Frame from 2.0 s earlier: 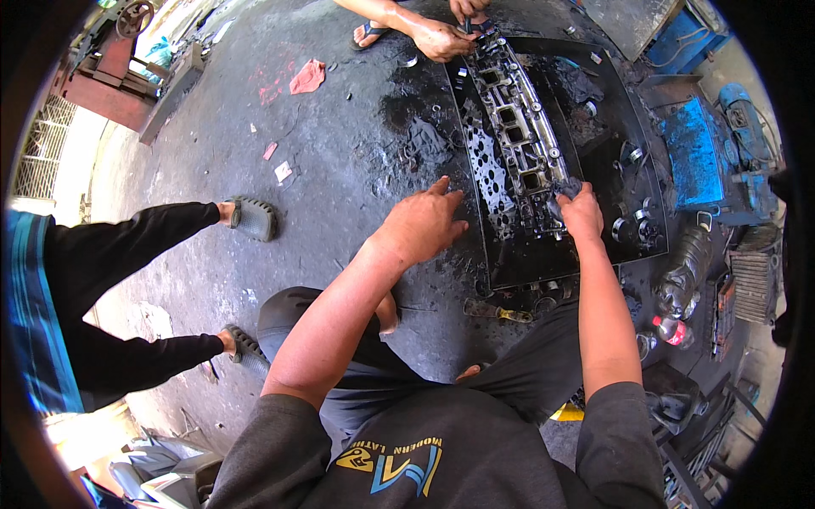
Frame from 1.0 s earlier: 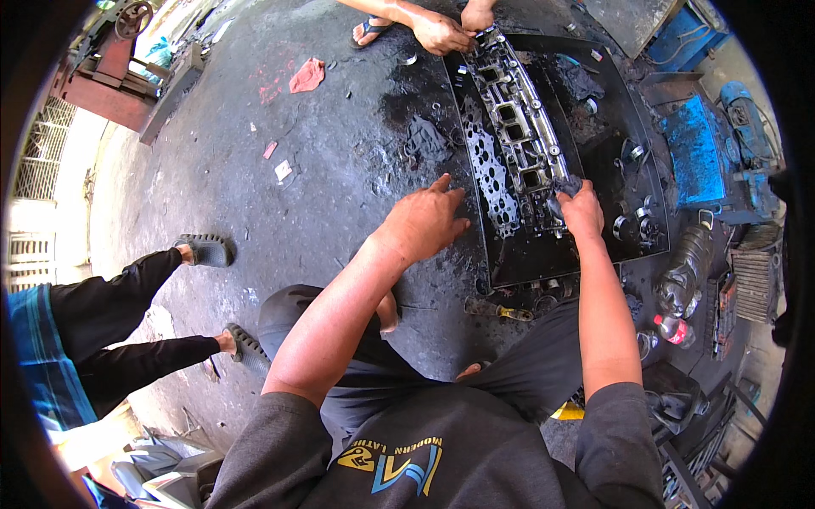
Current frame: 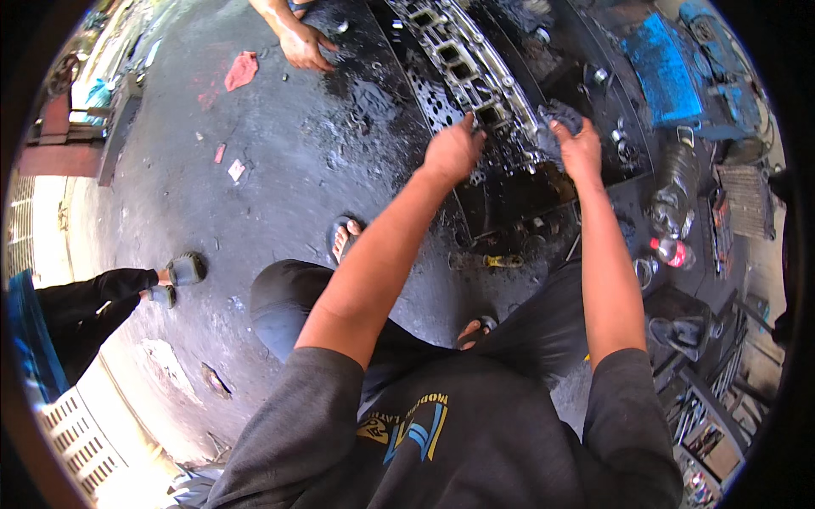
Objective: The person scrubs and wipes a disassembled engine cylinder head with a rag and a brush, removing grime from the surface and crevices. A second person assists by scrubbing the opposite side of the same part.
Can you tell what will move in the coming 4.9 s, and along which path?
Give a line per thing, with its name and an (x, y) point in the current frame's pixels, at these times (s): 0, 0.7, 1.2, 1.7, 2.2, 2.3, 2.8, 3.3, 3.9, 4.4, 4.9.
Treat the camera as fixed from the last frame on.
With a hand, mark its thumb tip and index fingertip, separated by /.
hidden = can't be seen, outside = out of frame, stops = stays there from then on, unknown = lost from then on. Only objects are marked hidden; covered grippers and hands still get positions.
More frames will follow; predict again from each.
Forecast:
dark grey rag: (558, 125) (479, 183) (506, 193) (496, 140) (529, 142) (511, 145) (505, 148) (505, 134) (551, 124) (542, 112) (501, 68)
left hand: (484, 140)/(469, 120) (484, 128)/(477, 126) (487, 128)/(478, 126) (491, 126)/(484, 126) (495, 125)/(485, 126) (495, 126)/(485, 126) (493, 126)/(484, 127) (485, 124)/(482, 124) (492, 130)/(483, 128) stops
right hand: (552, 124)/(567, 121) (472, 200)/(494, 183) (506, 211)/(524, 204) (492, 164)/(503, 125) (537, 155)/(544, 125) (521, 161)/(529, 126) (517, 163)/(519, 134) (487, 146)/(532, 121) (540, 130)/(580, 105) (531, 119)/(554, 120) (508, 83)/(526, 59)

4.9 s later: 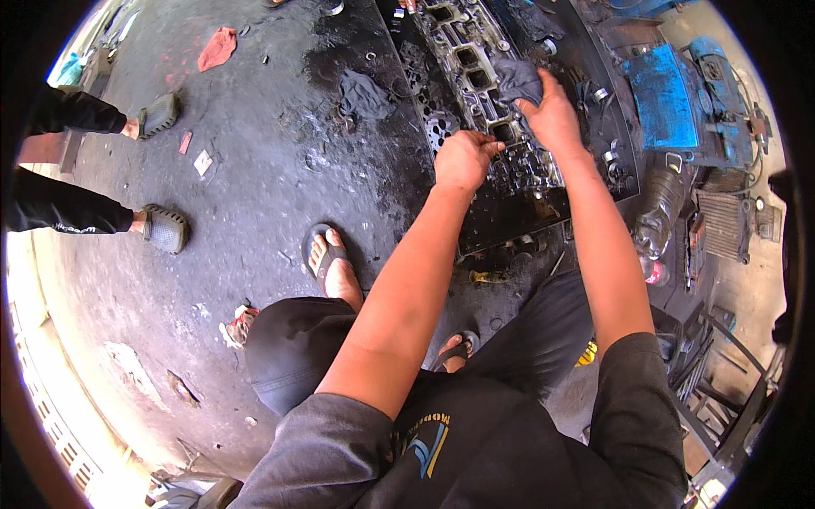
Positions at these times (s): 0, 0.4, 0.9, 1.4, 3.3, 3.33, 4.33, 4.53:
dark grey rag: (517, 80) (513, 70) (510, 66) (513, 63) (524, 135) (524, 135) (529, 137) (529, 139)
left hand: (502, 147)/(491, 143) (504, 148)/(492, 144) (503, 148)/(491, 146) (501, 147)/(488, 145) (487, 193)/(474, 144) (487, 193)/(475, 142) (510, 126)/(515, 134) (507, 115)/(515, 130)
right hand: (523, 98)/(545, 75) (517, 84)/(533, 70) (517, 75)/(533, 54) (516, 81)/(532, 76) (513, 146)/(537, 137) (513, 147)/(537, 138) (519, 153)/(543, 143) (517, 152)/(541, 142)

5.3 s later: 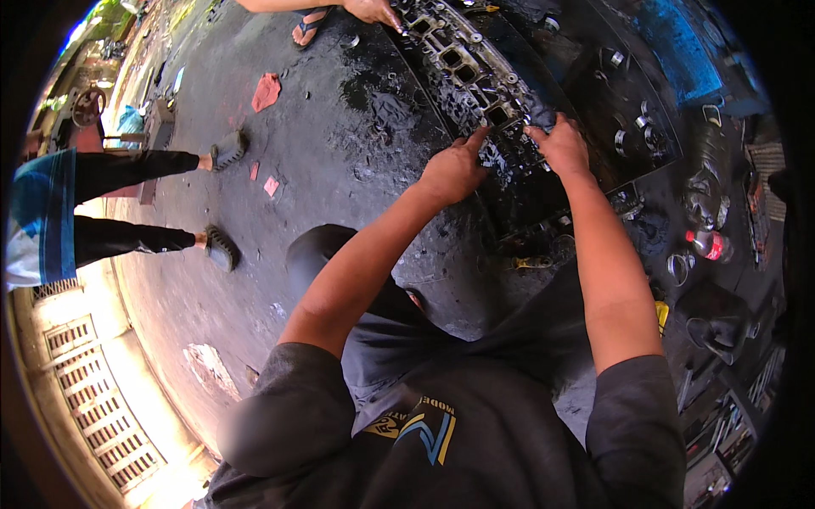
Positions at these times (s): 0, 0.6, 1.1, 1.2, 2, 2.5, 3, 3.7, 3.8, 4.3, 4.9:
dark grey rag: (541, 120) (545, 120) (542, 118) (543, 119) (621, 167) (521, 200) (521, 191) (509, 190) (494, 193) (564, 197) (527, 99)
left hand: (485, 169)/(483, 127) (472, 143)/(481, 135) (497, 142)/(489, 130) (499, 136)/(490, 128) (505, 122)/(500, 116) (506, 125)/(504, 117) (504, 127)/(501, 119) (500, 121)/(495, 117) (501, 121)/(497, 117) (509, 125)/(505, 117) (515, 125)/(506, 127)
right hand: (529, 128)/(556, 117) (531, 133)/(560, 120) (530, 131)/(558, 118) (529, 130)/(558, 119) (646, 171)/(637, 175) (530, 199)/(545, 202) (514, 203)/(541, 183) (500, 215)/(509, 192) (497, 205)/(509, 189) (570, 166)/(559, 168) (497, 90)/(525, 82)

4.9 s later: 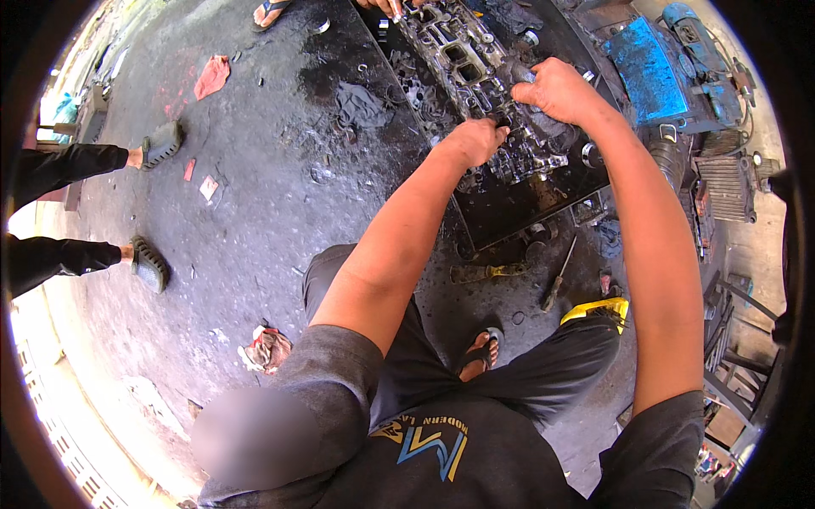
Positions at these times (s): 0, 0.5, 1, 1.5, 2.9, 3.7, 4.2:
dark grey rag: (540, 108) (540, 115) (517, 228) (488, 206) (469, 16) (566, 173) (477, 197)
left hand: (508, 131)/(492, 133) (508, 136)/(490, 142) (506, 129)/(487, 136) (501, 131)/(492, 125) (507, 140)/(484, 108) (502, 140)/(478, 105) (499, 139)/(476, 101)
right hand: (514, 94)/(535, 91) (520, 97)/(540, 102) (526, 206)/(522, 213) (481, 218)/(492, 195) (464, 23)/(482, 22) (567, 161)/(562, 159) (468, 220)/(485, 198)

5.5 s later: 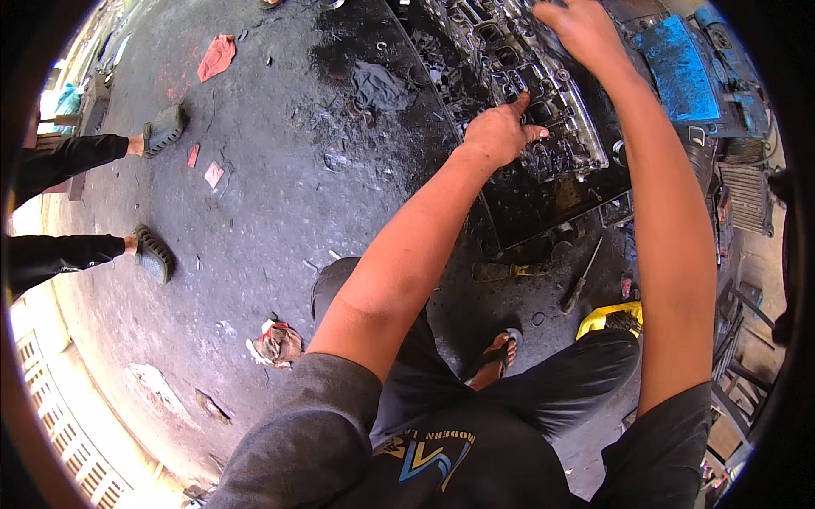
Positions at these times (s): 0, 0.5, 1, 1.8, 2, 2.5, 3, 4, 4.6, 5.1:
dark grey rag: (541, 10) (578, 137) (572, 135) stops
left hand: (548, 133)/(518, 95) (541, 136)/(515, 98) (529, 129)/(514, 96) (527, 152)/(511, 141) (523, 147)/(509, 132) (522, 136)/(520, 127) (523, 133)/(518, 123) (518, 137)/(509, 122) (485, 131)/(483, 120) (515, 149)/(509, 151)
right hand: (540, 19)/(557, 28) (574, 149)/(580, 117) (574, 150)/(590, 131) (571, 150)/(589, 135) stops

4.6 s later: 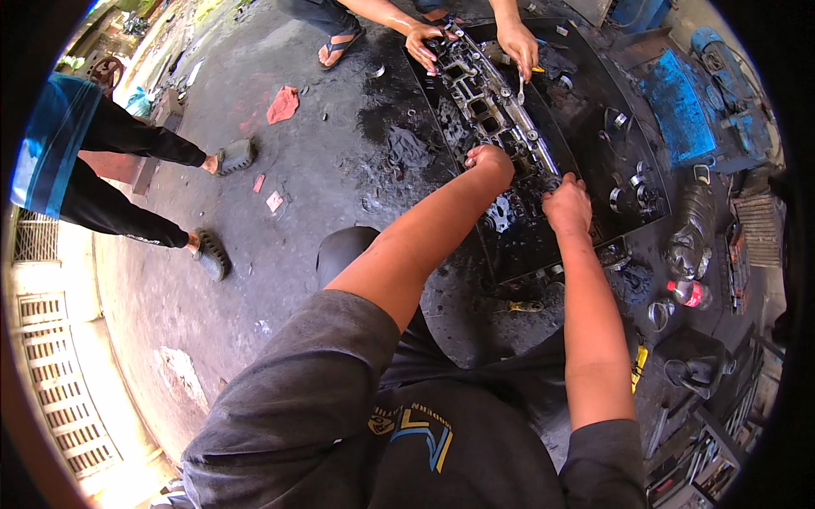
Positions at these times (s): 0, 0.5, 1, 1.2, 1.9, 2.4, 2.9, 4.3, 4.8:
left hand: (485, 186)/(486, 177) (505, 199)/(501, 201) (526, 154)/(543, 166) (520, 153)/(534, 164) (503, 161)/(520, 162) (502, 189)/(495, 192) (504, 220)/(494, 206) (496, 227)/(486, 211) (500, 226)/(488, 212)

